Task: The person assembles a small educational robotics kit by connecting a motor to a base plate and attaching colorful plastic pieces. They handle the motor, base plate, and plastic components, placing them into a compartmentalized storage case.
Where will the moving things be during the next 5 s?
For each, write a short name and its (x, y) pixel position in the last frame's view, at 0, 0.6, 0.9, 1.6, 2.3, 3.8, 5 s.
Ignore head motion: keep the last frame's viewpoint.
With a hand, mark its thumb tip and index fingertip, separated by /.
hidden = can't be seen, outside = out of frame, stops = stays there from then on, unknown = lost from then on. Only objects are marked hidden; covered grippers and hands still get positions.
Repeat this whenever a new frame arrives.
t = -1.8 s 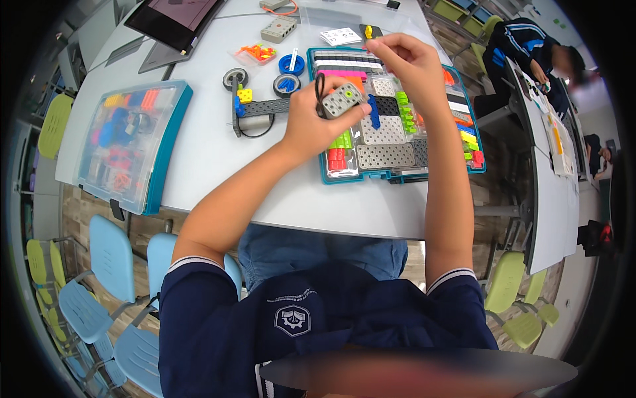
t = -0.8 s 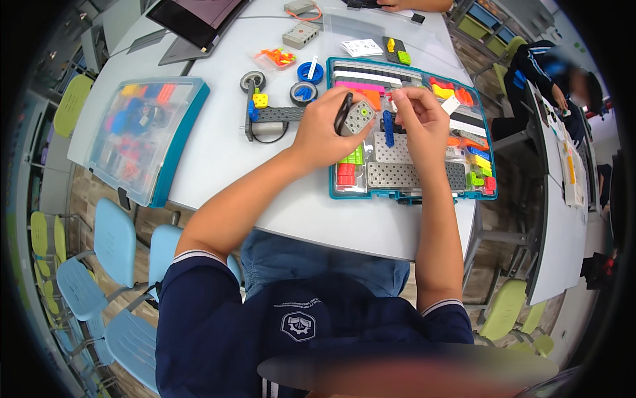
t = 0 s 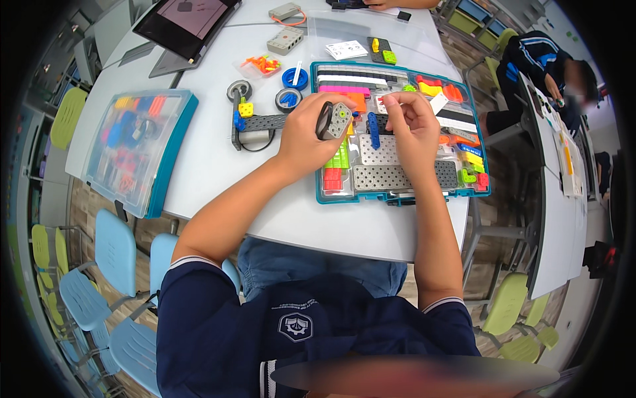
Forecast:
small red connector pin: (382, 99) (374, 102) (373, 102) (372, 103) (371, 103) (370, 107) (377, 106)
right hand: (386, 100)/(386, 100) (380, 105)/(383, 105) (379, 105)/(382, 104) (377, 106)/(381, 105) (377, 108)/(380, 105) (375, 110)/(379, 106) (383, 111)/(384, 107)

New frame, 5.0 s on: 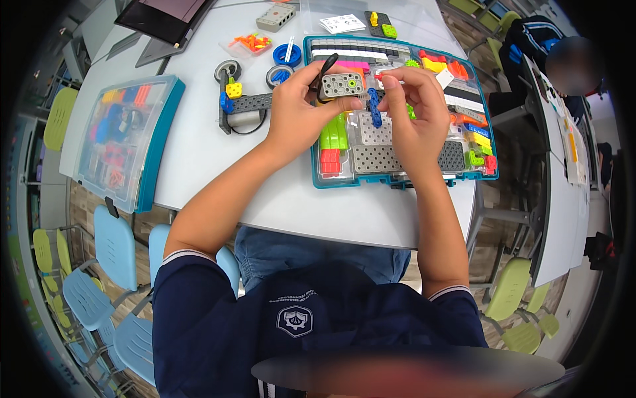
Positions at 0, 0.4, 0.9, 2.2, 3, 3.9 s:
gray motor with black cable: (341, 86) (349, 89) (352, 88) (353, 90) (357, 94) (359, 103)
small red connector pin: (378, 77) (377, 74) (382, 82) (372, 82) (372, 86) (371, 90)
left hand: (360, 106)/(347, 74) (363, 104)/(353, 71) (365, 103)/(356, 71) (363, 108)/(355, 76) (370, 114)/(356, 80) (361, 117)/(354, 87)
right hand: (384, 81)/(386, 77) (384, 79)/(384, 73) (390, 79)/(387, 79) (379, 81)/(380, 78) (380, 84)/(383, 83) (374, 85)/(379, 88)

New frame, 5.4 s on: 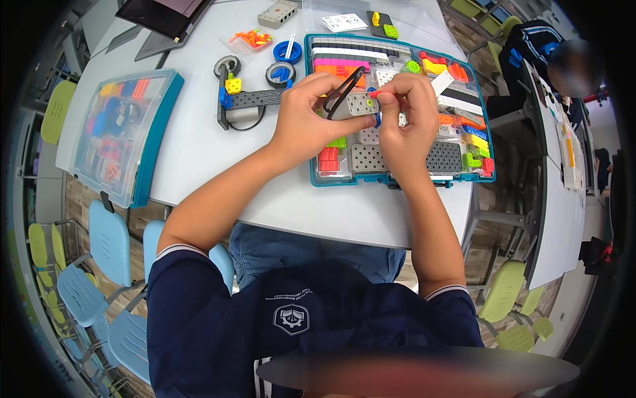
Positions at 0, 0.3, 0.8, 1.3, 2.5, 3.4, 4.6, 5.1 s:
gray motor with black cable: (359, 104) (359, 105) (356, 105) (356, 104) (345, 92) (345, 93) (346, 95) (354, 106)
small red connector pin: (374, 95) (370, 96) (367, 96) (365, 95) (360, 82) (357, 81) (359, 85) (373, 100)
small red connector pin: hidden hidden hidden hidden (376, 79) (362, 89) (360, 95) (373, 110)
left hand: (363, 124)/(353, 97) (369, 123)/(351, 97) (364, 121)/(348, 97) (365, 121)/(344, 98) (359, 103)/(345, 77) (345, 103)/(335, 80) (347, 106)/(340, 82) (366, 119)/(358, 89)
right hand: (380, 89)/(385, 93) (381, 92)/(384, 93) (379, 92)/(381, 93) (375, 91)/(380, 94) (380, 82)/(383, 82) (372, 91)/(374, 92) (371, 93)/(368, 91) (423, 69)/(420, 67)

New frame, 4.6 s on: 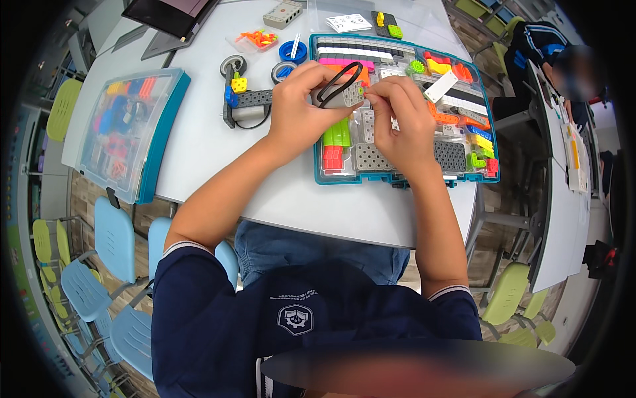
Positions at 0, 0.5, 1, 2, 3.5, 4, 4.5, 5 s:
gray motor with black cable: (351, 95) (359, 106) (364, 94) (386, 66) (377, 66) stops
small red connector pin: (364, 85) (377, 99) (381, 85) (403, 54) (392, 53) stops
small red connector pin: (365, 95) (377, 110) (383, 98) (405, 64) (393, 62) stops
left hand: (352, 106)/(345, 82) (370, 118)/(362, 89) (374, 124)/(360, 56) (267, 29)/(263, 27) (270, 21)/(258, 22) (258, 33)/(252, 32) (257, 41)/(253, 36) (257, 41)/(254, 36)
right hand: (375, 93)/(373, 91) (427, 69)/(424, 67) (361, 118)/(363, 79) (383, 85)/(386, 60) (377, 85)/(380, 64) stops

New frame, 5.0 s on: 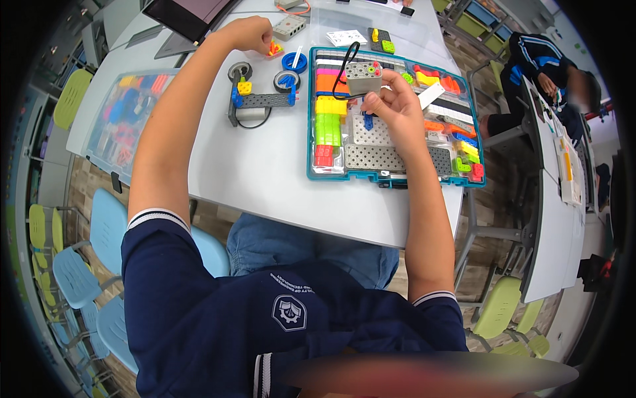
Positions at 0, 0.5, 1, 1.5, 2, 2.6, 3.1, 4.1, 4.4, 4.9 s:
gray motor with black cable: (364, 78) (364, 77) (364, 76) (364, 76) (378, 69) (378, 74) (386, 77) (388, 76) (386, 77) (327, 33)
small red connector pin: (378, 66) (377, 65) (377, 63) (375, 62) (392, 57) (392, 61) (400, 67) (402, 64) (401, 64) hidden
small red connector pin: (379, 73) (378, 72) (378, 70) (378, 69) (393, 63) (393, 66) (401, 74) (403, 70) (401, 70) hidden
small red connector pin: hidden hidden hidden hidden (340, 36) (364, 77) (370, 87) hidden hidden hidden
left hand: (263, 51)/(260, 46) (264, 49)/(259, 43) (264, 48)/(261, 42) (264, 45)/(260, 42) (332, 36)/(334, 36) (358, 72)/(362, 75) (361, 81)/(364, 83) (262, 44)/(255, 40) (285, 26)/(274, 22) (345, 51)/(331, 30)
right hand: (362, 94)/(366, 76) (363, 93)/(367, 77) (364, 92)/(369, 77) (363, 91)/(368, 77) (375, 81)/(378, 72) (380, 84)/(378, 77) (381, 89)/(386, 79) (385, 87)/(385, 78) (383, 87)/(384, 79) (379, 87)/(386, 62)

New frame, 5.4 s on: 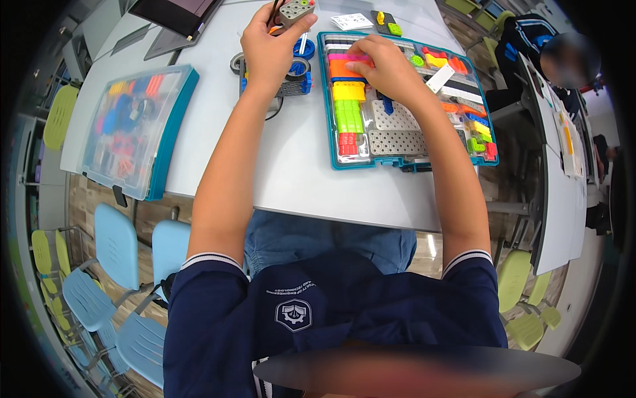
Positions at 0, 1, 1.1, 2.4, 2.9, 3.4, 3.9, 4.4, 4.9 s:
gray motor with black cable: (294, 11) (257, 21) (255, 18) (234, 14) (293, 11) (326, 32) (345, 48) (381, 84) (367, 70)
small red connector pin: hidden hidden hidden hidden outside (337, 23) (358, 40) (395, 79) (380, 64)
small red connector pin: hidden hidden hidden hidden (311, 2) (341, 29) (361, 47) (396, 88) (382, 73)
left hand: (311, 17)/(292, 5) (283, 7)/outside (280, 4)/outside outside (314, 17)/(294, 8) (342, 42)/(325, 25) (359, 60)/(343, 41) (388, 98)/(378, 68) (379, 89)/(366, 63)
right hand: (349, 65)/(355, 54) (352, 59)/(359, 55) (353, 60)/(357, 54) (301, 17)/(305, 14) (356, 69)/(356, 63) (372, 57)/(375, 55) (412, 56)/(412, 56) (415, 58)/(415, 57) (409, 60)/(405, 56)

